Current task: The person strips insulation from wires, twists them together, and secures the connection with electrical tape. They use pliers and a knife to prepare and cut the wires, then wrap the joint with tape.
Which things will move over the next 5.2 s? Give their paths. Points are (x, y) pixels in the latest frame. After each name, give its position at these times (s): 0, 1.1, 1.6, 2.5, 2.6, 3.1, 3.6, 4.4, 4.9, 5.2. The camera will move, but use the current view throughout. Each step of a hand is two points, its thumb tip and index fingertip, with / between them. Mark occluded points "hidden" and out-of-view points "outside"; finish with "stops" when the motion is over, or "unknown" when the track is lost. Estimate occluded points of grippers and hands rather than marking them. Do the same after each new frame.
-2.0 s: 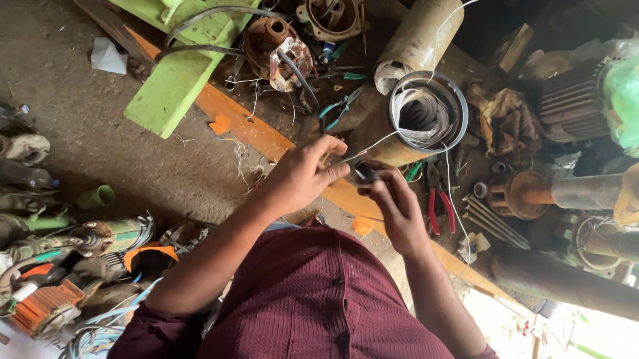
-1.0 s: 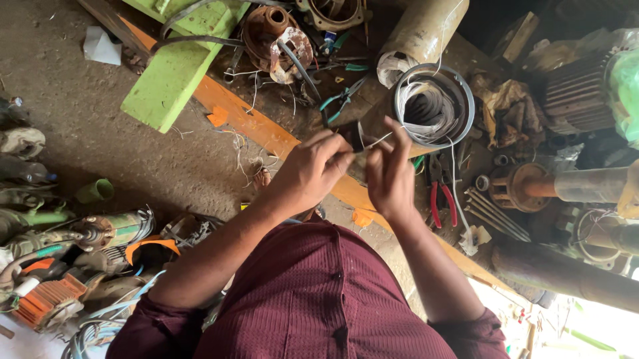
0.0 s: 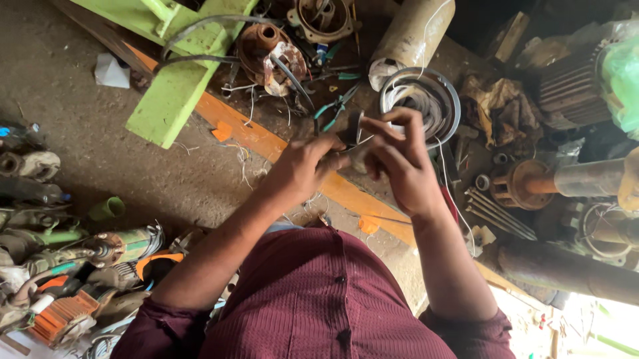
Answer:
black electrical tape roll: (352, 128) (363, 163) (359, 142) (355, 124) (356, 127) (350, 180) (342, 243) (400, 189) stops
white spliced lead wire: (363, 142) (372, 138) (376, 133) (366, 141) (376, 133) (378, 141) (380, 140) (384, 152) stops
left hand: (348, 161)/(341, 152) (348, 154)/(349, 148) (355, 140)/(346, 143) (354, 148)/(350, 147) (355, 136)/(343, 147) (361, 139)/(346, 138) (358, 135)/(352, 151) (264, 172)/(267, 168) (260, 158)/(260, 156) (277, 181)/(277, 179)
right hand: (381, 146)/(389, 132) (379, 152)/(385, 144) (357, 162)/(368, 152) (382, 135)/(380, 124) (382, 144)/(384, 136) (356, 162)/(352, 160) (347, 257)/(336, 250) (388, 298)/(386, 288) (491, 250)/(490, 245) (410, 190)/(414, 183)

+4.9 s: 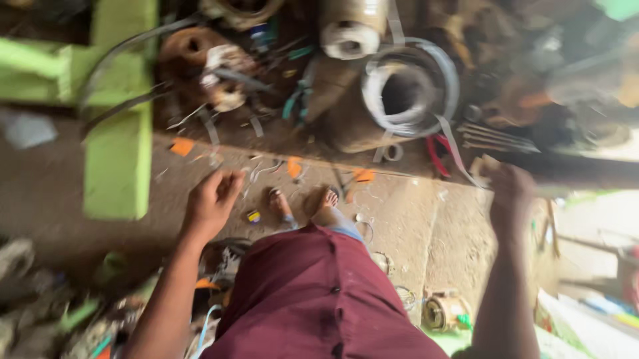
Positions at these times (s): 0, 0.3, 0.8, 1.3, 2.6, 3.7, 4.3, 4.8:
brass-handled scissors: hidden hidden (414, 96) (468, 136) (437, 196) (416, 165) (417, 148) (421, 150)
black rubber sheet: hidden hidden (423, 85) (415, 84) (426, 104) (409, 109) (421, 111) (423, 116)
left hand: (241, 182)/(239, 178) (269, 199)/(267, 195) (409, 204)/(404, 184) (405, 115)/(386, 97) (427, 123)/(403, 109) (394, 140)/(383, 122) (401, 131)/(391, 113) (395, 115)/(390, 104)
right hand: (498, 180)/(495, 173) (401, 145)/(402, 136) (416, 104)/(416, 115) (471, 155)/(464, 160) (446, 225)/(449, 228) (421, 188)/(422, 201) (424, 164)/(419, 183) (425, 163)/(424, 180)

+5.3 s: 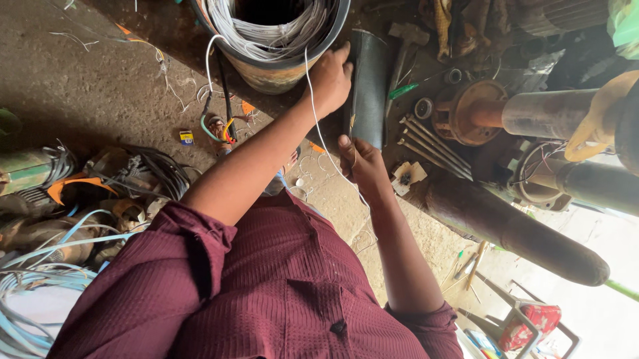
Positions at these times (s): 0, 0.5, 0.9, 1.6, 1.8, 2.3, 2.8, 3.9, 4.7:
brass-handled scissors: (352, 118) (361, 100) (385, 102) (362, 133) (360, 128) (379, 98) hidden (360, 101) (360, 101)
black rubber sheet: (367, 88) (376, 82) (360, 131) stops
narrow black rubber strip: hidden hidden (372, 63) (358, 81) (359, 79) (306, 115) (239, 159) (63, 103) (88, 126)
left hand: (353, 66)/(350, 44) (359, 67)/(358, 47) (370, 64)/(368, 60) (347, 80)/(344, 79) (341, 80)/(338, 77) (320, 128)/(318, 134) (233, 159)/(240, 148) (58, 113)/(91, 112) (56, 132)/(66, 118)
right hand: (345, 136)/(343, 154) (355, 113)/(351, 134) (368, 129)/(365, 144) (348, 159)/(345, 170) (346, 153)/(345, 168) (360, 134)/(363, 116) (302, 147)/(299, 119) (73, 127)/(60, 100) (112, 150)/(114, 119)

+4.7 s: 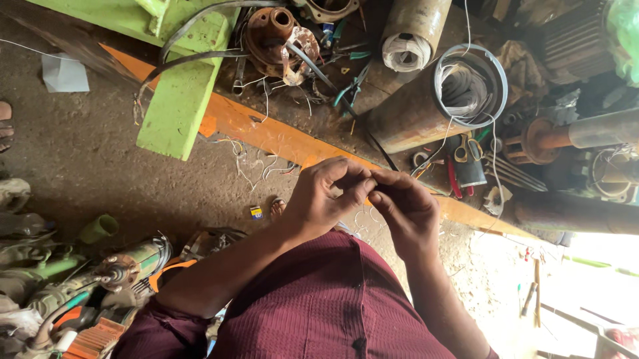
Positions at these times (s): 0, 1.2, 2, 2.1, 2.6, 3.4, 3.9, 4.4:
narrow black rubber strip: (371, 182) (413, 197) (391, 220) (402, 222) (441, 205) (399, 174) (395, 161) (401, 142)
white spliced lead wire: (445, 137) (445, 137) (445, 137) (445, 137) (444, 122) (416, 129) (419, 128) (425, 128)
left hand: (367, 187)/(366, 179) (405, 217)/(404, 198) (388, 216)/(386, 208) (396, 225)/(397, 215) (432, 140)/(432, 132) (378, 153)/(387, 139) (386, 144)/(387, 136) (390, 150)/(388, 144)
right hand: (376, 197)/(378, 177) (417, 211)/(411, 206) (417, 229)/(424, 211) (406, 229)/(409, 213) (448, 208)/(453, 197) (404, 163)/(399, 158) (392, 148)/(387, 148) (415, 142)/(414, 136)

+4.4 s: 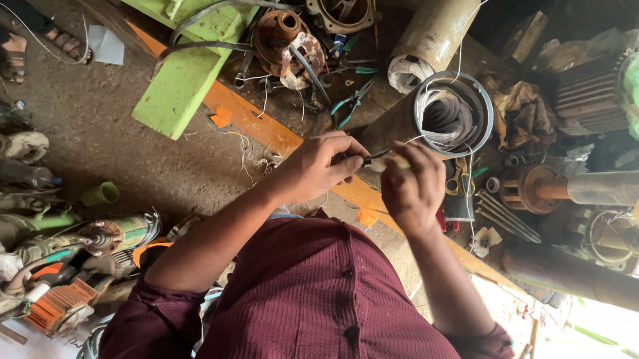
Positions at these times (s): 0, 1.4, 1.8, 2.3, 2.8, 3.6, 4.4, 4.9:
narrow black rubber strip: (373, 158) hidden hidden hidden (379, 161) (372, 141) (376, 149) (378, 160)
white spliced lead wire: (397, 147) hidden hidden hidden (393, 159) (380, 152) (381, 160) (393, 154)
left hand: (362, 163)/(362, 157) (374, 158)/(377, 140) (376, 167)/(381, 151) (367, 165)/(374, 153) (373, 165)/(371, 158) (365, 166)/(362, 152) (366, 172)/(372, 152) (373, 164)/(376, 160)
right hand: (386, 160)/(385, 153) (392, 123)/(397, 118) (398, 129)/(400, 121) (394, 153)/(385, 139) (393, 162)/(394, 141) (376, 129)/(383, 123) (382, 143)/(387, 136) (385, 168)/(387, 161)

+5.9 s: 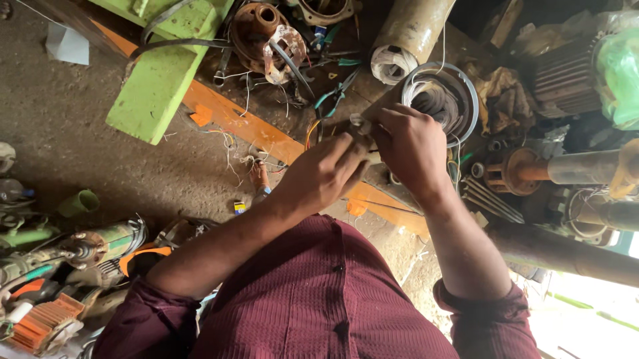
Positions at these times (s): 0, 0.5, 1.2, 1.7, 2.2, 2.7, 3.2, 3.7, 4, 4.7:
narrow black rubber strip: (363, 132) (366, 187) (373, 184) (367, 131) (372, 178) (379, 176) (372, 143) (374, 160) (374, 140) (374, 123)
white spliced lead wire: (402, 139) (401, 140) (392, 147) (378, 154) (402, 141) (386, 148) (396, 144) (406, 141) hidden hidden
left hand: (362, 164)/(364, 146) (364, 158)/(361, 153) (367, 160)/(371, 159) (367, 170)/(366, 152) (363, 159)/(363, 151) (370, 162)/(369, 153) (361, 169)/(365, 151) (370, 161)/(369, 157) (369, 165)/(369, 144) (365, 166)/(372, 145)
right hand: (373, 128)/(369, 116) (368, 162)/(370, 166) (377, 161)/(377, 153) (374, 122)/(370, 112) (376, 159)/(373, 156) (391, 144)/(385, 129) (377, 128)/(375, 120) (375, 167)/(375, 162) (379, 126)/(373, 117) (393, 141)/(385, 124)

